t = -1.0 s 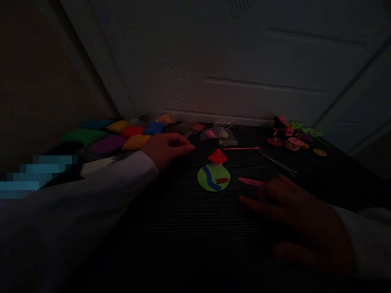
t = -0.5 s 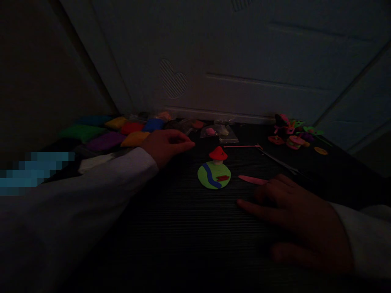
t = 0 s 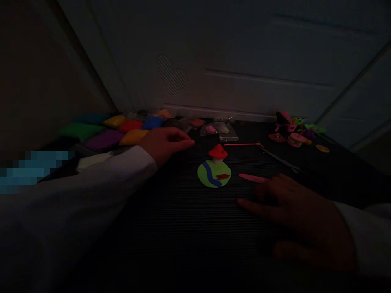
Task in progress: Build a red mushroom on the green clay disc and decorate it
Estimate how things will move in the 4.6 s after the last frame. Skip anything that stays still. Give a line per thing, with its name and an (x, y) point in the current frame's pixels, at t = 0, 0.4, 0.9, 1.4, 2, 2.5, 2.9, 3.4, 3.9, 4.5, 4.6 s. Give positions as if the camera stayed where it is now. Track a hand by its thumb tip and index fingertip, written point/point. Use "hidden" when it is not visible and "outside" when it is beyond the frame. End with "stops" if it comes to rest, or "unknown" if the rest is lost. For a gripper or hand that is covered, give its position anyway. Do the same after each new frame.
thin brown clay strip: hidden hidden (242, 206) (234, 192) (225, 179) stops
right hand: (272, 258)/(239, 207) (274, 264)/(239, 213) (264, 204)/(255, 199) (253, 208)/(247, 208) (235, 181)/(231, 177) (233, 181)/(230, 176) (232, 181)/(231, 177) (238, 183)/(232, 176) (237, 186)/(226, 178) (236, 189)/(223, 176) (236, 186)/(224, 174)

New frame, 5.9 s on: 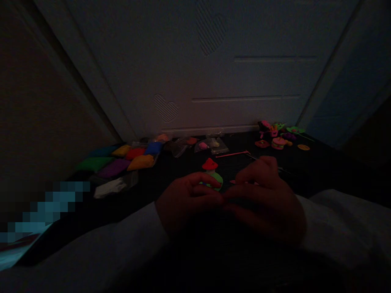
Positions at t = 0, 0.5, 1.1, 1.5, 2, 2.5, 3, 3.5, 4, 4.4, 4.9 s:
tiny brown clay piece: hidden hidden hidden hidden (227, 196) (226, 200) (227, 204) (227, 207) hidden hidden hidden
left hand: (226, 200)/(218, 186) (226, 201)/(221, 187) (225, 204)/(221, 188) (226, 205)/(224, 185) (222, 201)/(222, 188) (224, 204)/(222, 187) (195, 164)/(190, 156) (187, 167)/(187, 161) (184, 170)/(185, 160) (184, 169)/(187, 159) (183, 167)/(183, 157)
right hand: (231, 205)/(227, 197) (233, 202)/(228, 198) (231, 204)/(227, 197) (233, 203)/(227, 199) (238, 197)/(234, 193) (232, 203)/(223, 199) (235, 212)/(234, 209) (244, 216)/(228, 213) (244, 219)/(238, 208) (240, 212)/(238, 212) (241, 205)/(240, 204)

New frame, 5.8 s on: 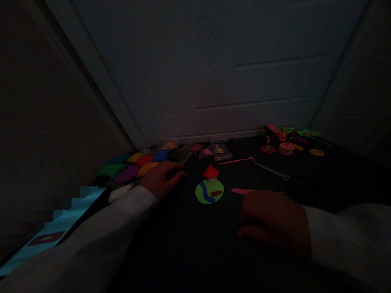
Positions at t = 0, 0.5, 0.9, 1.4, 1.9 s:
left hand: (184, 173)/(183, 168) (179, 170)/(179, 165) (179, 169)/(179, 164) (173, 164)/(173, 161) (170, 163)/(170, 160)
right hand: (239, 234)/(244, 225) (262, 260)/(237, 217) (268, 290)/(235, 234) (265, 264)/(235, 233) (270, 260)/(239, 220)

